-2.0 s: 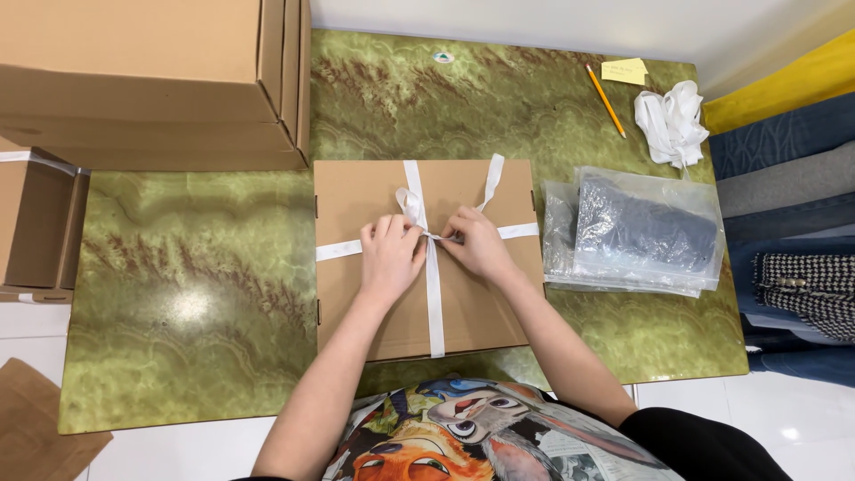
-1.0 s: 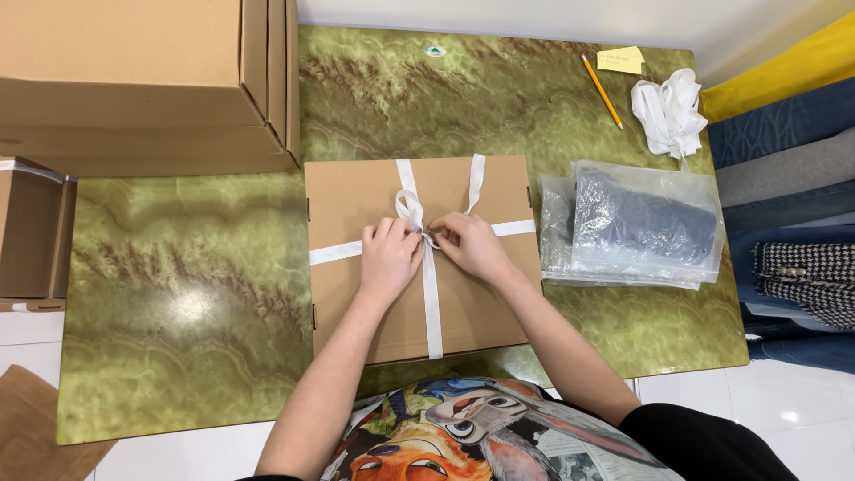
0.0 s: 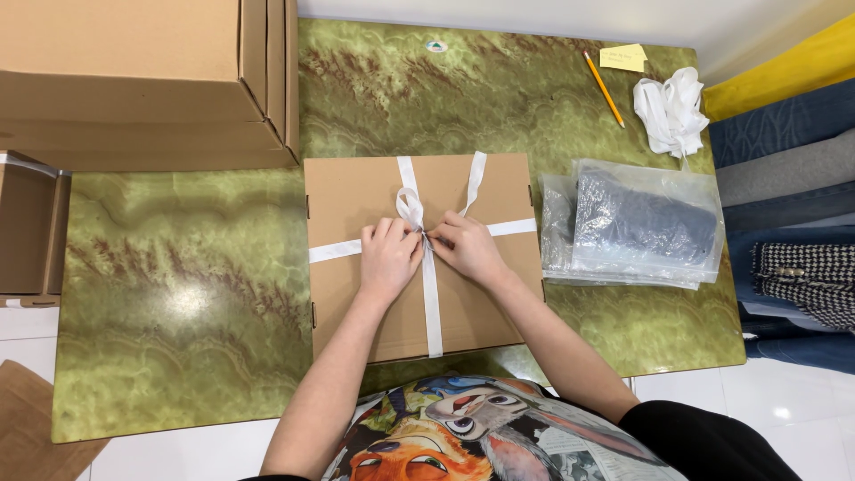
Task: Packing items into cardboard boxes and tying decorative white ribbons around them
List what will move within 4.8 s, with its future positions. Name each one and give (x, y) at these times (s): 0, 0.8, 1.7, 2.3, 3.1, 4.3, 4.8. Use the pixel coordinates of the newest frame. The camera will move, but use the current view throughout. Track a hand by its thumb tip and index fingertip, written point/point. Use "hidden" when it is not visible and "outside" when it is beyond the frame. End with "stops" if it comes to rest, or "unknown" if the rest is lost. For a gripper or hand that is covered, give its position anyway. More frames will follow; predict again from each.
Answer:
left hand: (416, 241)/(417, 242) (417, 237)/(416, 242) (412, 237)/(413, 241) (412, 238)/(411, 242) (412, 237)/(412, 243) (415, 244)/(409, 217) (407, 231)/(407, 227)
right hand: (434, 243)/(436, 242) (434, 239)/(436, 240) (447, 238)/(445, 226) (439, 235)/(438, 231) (435, 236)/(434, 233) (453, 242)/(452, 217) (447, 245)/(451, 239)

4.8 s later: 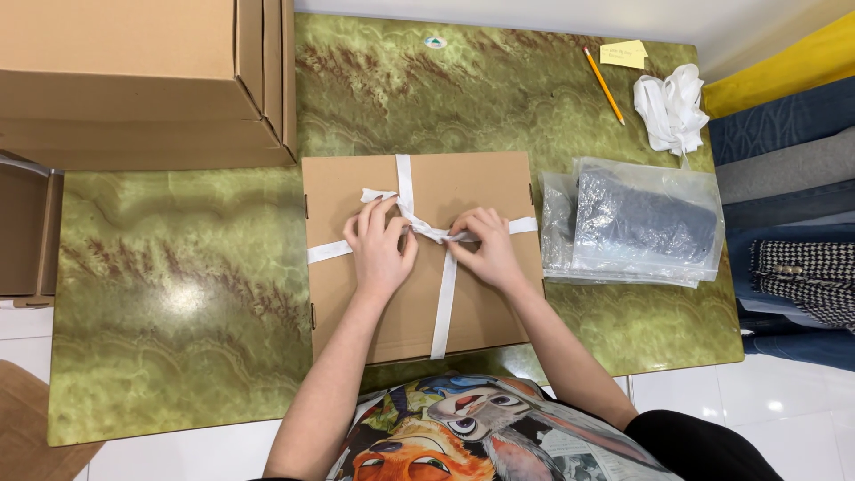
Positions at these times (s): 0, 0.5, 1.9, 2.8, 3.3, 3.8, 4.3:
long white ribbon: (432, 232) (435, 236) (435, 268) (405, 259) (395, 250) (413, 274) (433, 254)
left hand: (407, 231)/(408, 227) (414, 249)/(408, 246) (396, 283)/(390, 275) (385, 273)/(373, 249) (382, 271)/(366, 238) (386, 271)/(373, 240) (389, 272)/(375, 241)
right hand: (448, 245)/(452, 239) (454, 242)/(463, 246) (471, 251)/(473, 264) (398, 225)/(415, 223) (389, 216)/(390, 222) (409, 127)/(393, 77) (456, 271)/(471, 263)

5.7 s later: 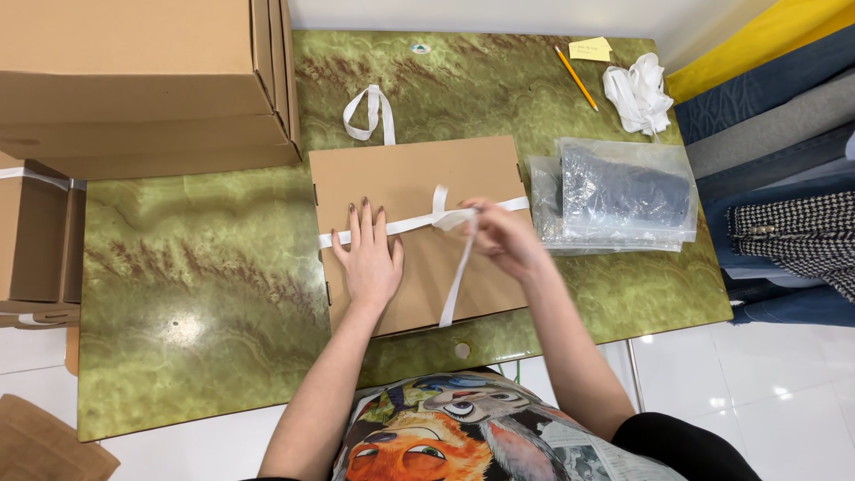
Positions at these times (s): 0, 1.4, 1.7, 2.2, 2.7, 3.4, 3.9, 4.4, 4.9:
long white ribbon: (441, 218) (405, 226) (392, 217) (389, 187) (388, 177) (391, 165) (399, 107) (373, 152) (413, 119)
left hand: (397, 241)/(382, 212) (392, 233)/(381, 232) (384, 244)/(369, 228) (358, 185)/(357, 212) (311, 195)/(314, 223) (348, 204)/(343, 232) (276, 113)/(262, 184) (355, 152)/(348, 175) (277, 192)/(286, 210)
right hand: (474, 219)/(464, 205) (412, 238)/(418, 226) (417, 214)/(421, 214) (413, 207)/(416, 215) (481, 134)/(483, 155) (435, 132)/(471, 186) (534, 77)/(535, 136) (375, 175)/(396, 209) (574, 41)/(558, 110)

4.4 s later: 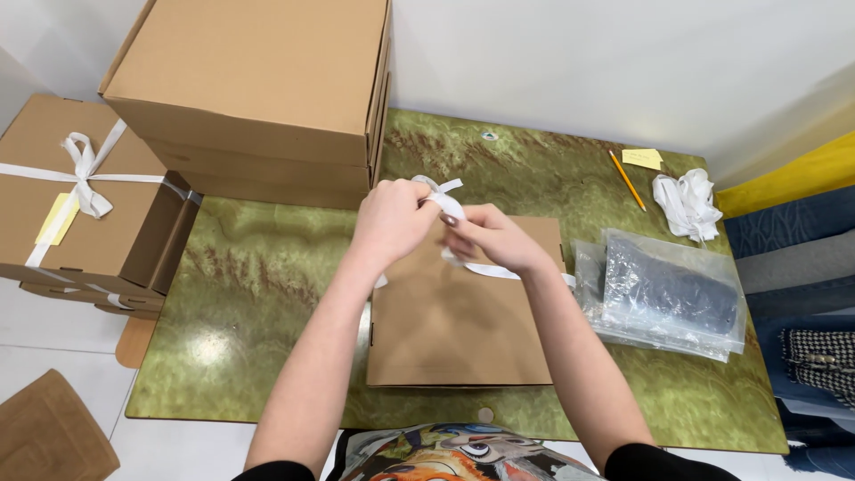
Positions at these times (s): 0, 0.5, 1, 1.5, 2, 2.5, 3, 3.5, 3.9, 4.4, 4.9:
long white ribbon: (448, 204) (481, 186) (495, 198) (488, 201) (438, 160) (397, 210) (513, 198) (514, 209) (553, 190) (589, 155) (564, 181)
left hand: (433, 202)/(423, 219) (357, 226)/(359, 242) (387, 241)/(366, 203) (537, 244)/(537, 221) (481, 147)/(463, 204) (406, 128)/(399, 188) (417, 142)/(410, 199) (336, 152)/(343, 203) (335, 171)/(341, 210) (322, 192)/(328, 233) (294, 211)/(303, 249)
right hand: (446, 222)/(457, 253) (624, 147)/(605, 197) (582, 146)/(579, 193) (481, 181)/(491, 213) (487, 280)/(487, 236) (544, 281)/(545, 288) (685, 172)/(667, 214) (729, 199)/(720, 219) (828, 86)/(825, 155) outside outside

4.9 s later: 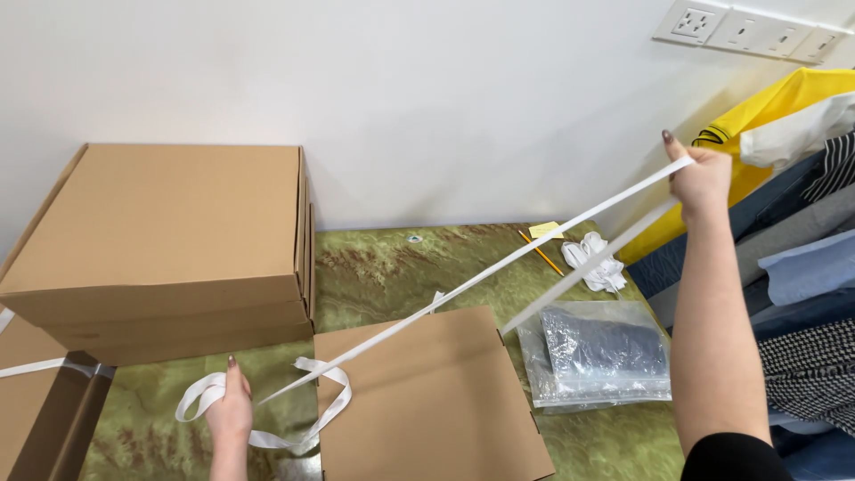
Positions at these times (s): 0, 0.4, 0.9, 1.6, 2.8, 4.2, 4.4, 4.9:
long white ribbon: (481, 275) (503, 254) (494, 280) (438, 309) (371, 340) (390, 324) (393, 327) (390, 334)
left hand: (229, 360)/(243, 399) (220, 362)/(239, 401) (241, 349)/(259, 373) (480, 315)/(480, 319) (358, 283)/(358, 310) (327, 290)/(352, 310) (322, 301)/(346, 321) (305, 322)/(316, 332)
right hand: (665, 130)/(678, 171) (718, 76)/(755, 124) (676, 72)/(693, 68) (420, 278)/(423, 274) (534, 298)/(532, 295) (441, 344)/(458, 353) (445, 338)/(462, 347) (450, 331)/(461, 339)

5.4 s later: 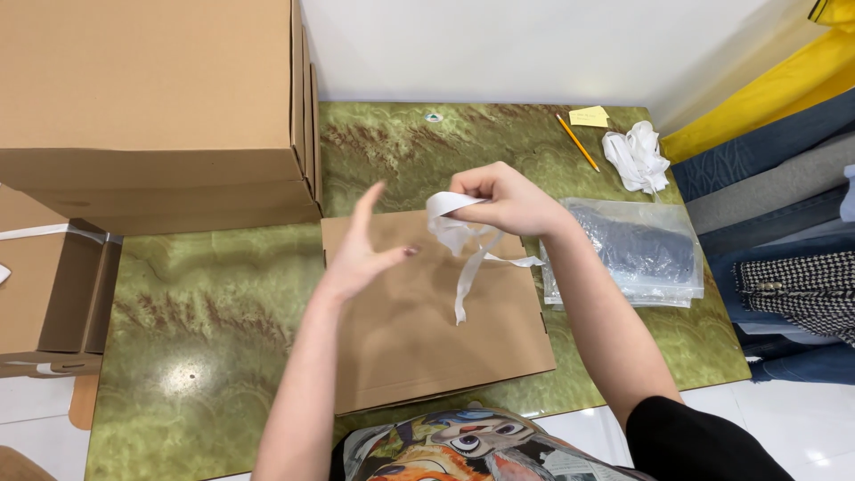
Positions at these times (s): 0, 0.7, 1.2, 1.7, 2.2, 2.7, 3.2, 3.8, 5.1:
long white ribbon: (458, 224) (445, 212) (392, 202) (360, 218) (415, 224) (410, 228) (415, 234) (417, 233) (746, 137)
left hand: (421, 252)/(380, 183) (486, 248)/(477, 241) (427, 197)/(412, 230) (379, 173)/(379, 217) (459, 258)/(451, 226) (466, 278)/(442, 257) (455, 265)/(454, 247) (446, 251)/(440, 247) (519, 229)/(500, 207)
right hand: (448, 216)/(454, 219) (434, 178)/(442, 188) (457, 205)/(433, 176) (423, 291)/(427, 296) (444, 244)/(445, 253) (432, 226)/(425, 240) (437, 228)/(428, 240) (451, 240)/(458, 222) (726, 146)/(712, 149)

